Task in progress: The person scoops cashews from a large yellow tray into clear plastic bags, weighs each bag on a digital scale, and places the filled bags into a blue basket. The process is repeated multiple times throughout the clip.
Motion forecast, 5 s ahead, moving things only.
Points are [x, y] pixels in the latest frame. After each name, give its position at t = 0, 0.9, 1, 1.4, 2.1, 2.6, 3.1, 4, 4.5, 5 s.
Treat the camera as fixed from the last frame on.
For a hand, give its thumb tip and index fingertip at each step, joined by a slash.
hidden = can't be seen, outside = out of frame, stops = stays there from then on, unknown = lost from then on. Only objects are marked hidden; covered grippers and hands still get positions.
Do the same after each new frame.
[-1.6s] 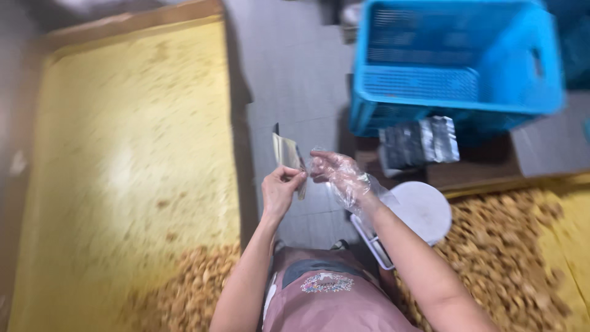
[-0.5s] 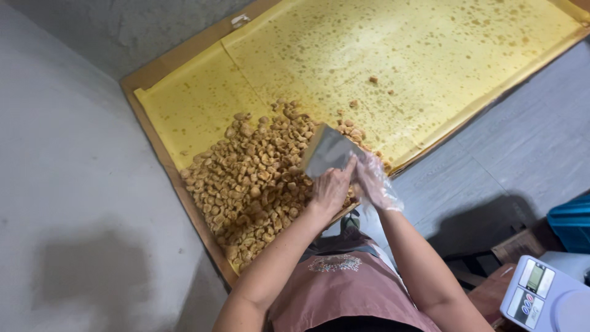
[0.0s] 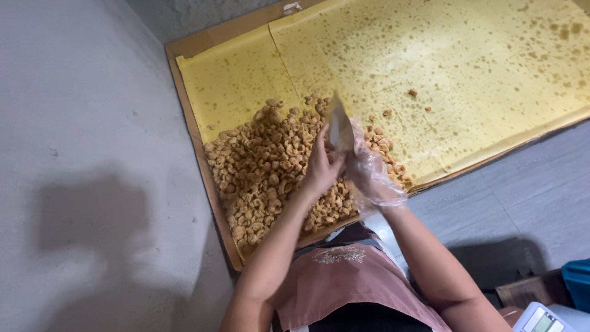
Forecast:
clear plastic pouch with silver back: [340, 129] [359, 150] [359, 146] [366, 146] [366, 155] [368, 150] [364, 151] [368, 153] [364, 130] [347, 101]
left hand: [339, 154]/[328, 124] [311, 136]/[314, 134] [304, 131]/[311, 129] [303, 136]/[314, 129] [329, 147]/[320, 118] [324, 148]/[314, 127] [326, 143]/[314, 126] [311, 133]/[314, 140] [349, 137]/[357, 138] [334, 111]/[342, 102]
right hand: [348, 150]/[341, 155] [402, 157]/[397, 152] [409, 157]/[402, 150] [411, 158]/[405, 151] [395, 162]/[393, 159] [400, 159]/[396, 155] [394, 162]/[391, 156] [409, 163]/[405, 162] [373, 140]/[364, 131] [429, 108]/[433, 102]

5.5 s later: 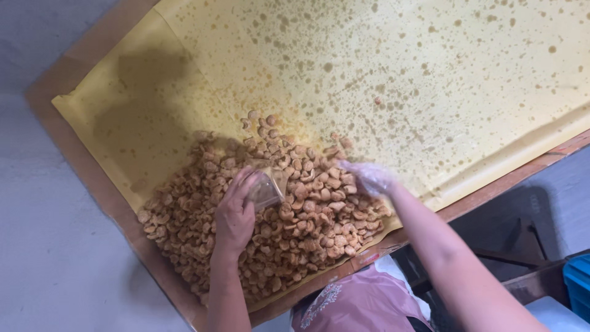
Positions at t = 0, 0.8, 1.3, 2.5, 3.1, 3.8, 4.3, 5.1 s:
clear plastic pouch with silver back: [265, 189] [249, 226] [270, 231] [264, 227] [236, 241] [241, 260] [288, 241] [254, 246]
handful of cashews: hidden [308, 203] [290, 225] hidden hidden hidden hidden hidden
handful of cashews: hidden hidden hidden hidden hidden [318, 209] [287, 294] hidden
left hand: [249, 197]/[255, 173] [269, 245]/[256, 211] [280, 247]/[265, 221] [266, 246]/[245, 206] [229, 261]/[225, 218] [238, 282]/[231, 233] [302, 258]/[278, 228] [256, 261]/[249, 225]
right hand: [338, 165]/[335, 164] [338, 171]/[294, 175] [336, 216]/[302, 195] [260, 269]/[252, 230] [381, 191]/[388, 193] [338, 183]/[319, 188] [295, 287]/[293, 261] [403, 159]/[400, 155]

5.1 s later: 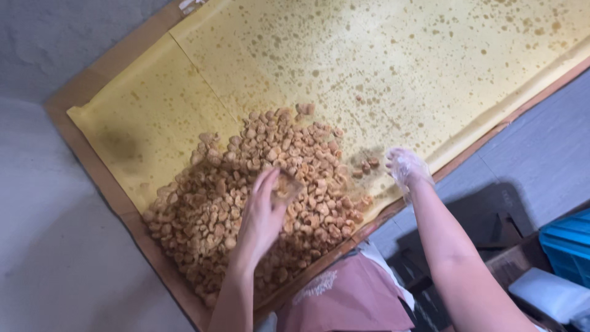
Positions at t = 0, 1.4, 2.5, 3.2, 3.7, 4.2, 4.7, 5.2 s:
clear plastic pouch with silver back: [283, 187] [301, 202] [288, 183] [290, 170] [318, 173] [313, 185] [296, 175] [298, 204]
left hand: [284, 201]/[279, 169] [311, 218]/[286, 184] [288, 193]/[275, 163] [286, 191]/[277, 158] [311, 189]/[308, 154] [303, 199]/[300, 167] [286, 200]/[280, 169] [281, 225]/[284, 192]
right hand: [390, 144]/[387, 143] [317, 203]/[312, 185] [381, 116]/[384, 110] [328, 158]/[327, 148] [344, 161]/[337, 148] [378, 99]/[375, 80] [347, 117]/[346, 116] [353, 201]/[355, 195]

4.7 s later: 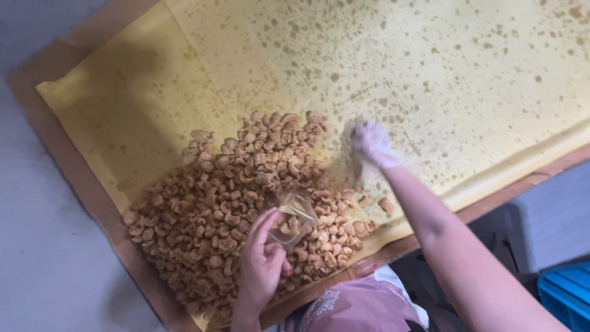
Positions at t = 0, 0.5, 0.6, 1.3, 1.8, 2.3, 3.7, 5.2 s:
clear plastic pouch with silver back: [292, 219] [292, 268] [297, 292] outside outside outside outside outside
left hand: [279, 249]/[275, 211] [270, 291]/[277, 252] [269, 314]/[284, 274] outside outside outside outside outside
right hand: [355, 138]/[354, 135] [353, 232]/[354, 224] [337, 247]/[338, 231] outside outside outside outside outside

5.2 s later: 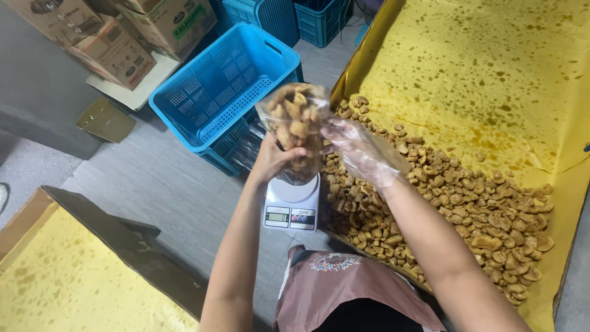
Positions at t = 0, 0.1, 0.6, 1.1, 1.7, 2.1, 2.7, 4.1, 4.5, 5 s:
clear plastic pouch with silver back: [297, 131] [297, 136] [297, 161] [298, 163] [288, 173] [211, 259] outside outside [252, 209] [272, 184]
left hand: [306, 154]/[293, 120] [304, 155]/[293, 123] [297, 176]/[279, 143] [287, 170]/[271, 141] [269, 169]/[274, 150] [196, 279]/[195, 252] outside outside/[182, 328] [235, 218]/[234, 194] [260, 179]/[262, 160]
right hand: [345, 145]/[329, 119] [337, 143]/[330, 117] [323, 162]/[314, 152] [326, 157]/[316, 157] [310, 169]/[305, 160] [255, 211]/[249, 208] outside [204, 266]/[198, 263] [288, 182]/[283, 177] [311, 173]/[304, 169]

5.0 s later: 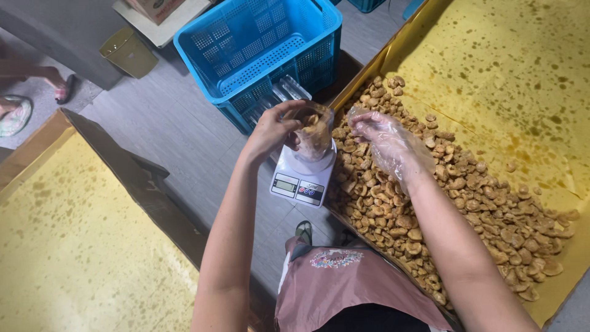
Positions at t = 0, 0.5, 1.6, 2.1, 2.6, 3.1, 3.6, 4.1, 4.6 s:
clear plastic pouch with silver back: [312, 134] [314, 136] [313, 125] [324, 190] [325, 196] [327, 186] [328, 190] [372, 203] [389, 217]
left hand: [300, 125]/[306, 105] [302, 115]/[315, 107] [311, 125]/[312, 113] [323, 141]/[314, 143] [325, 150]/[310, 153] [324, 144]/[313, 142] [318, 147]/[321, 149] [370, 128]/[371, 124] [399, 176]/[406, 186]
right hand: [358, 130]/[351, 123] [356, 124]/[354, 118] [346, 116]/[344, 101] [347, 140]/[337, 132] [346, 146]/[334, 142] [349, 145]/[349, 132] [346, 156]/[341, 132] [392, 185]/[393, 151] [458, 203]/[428, 179]

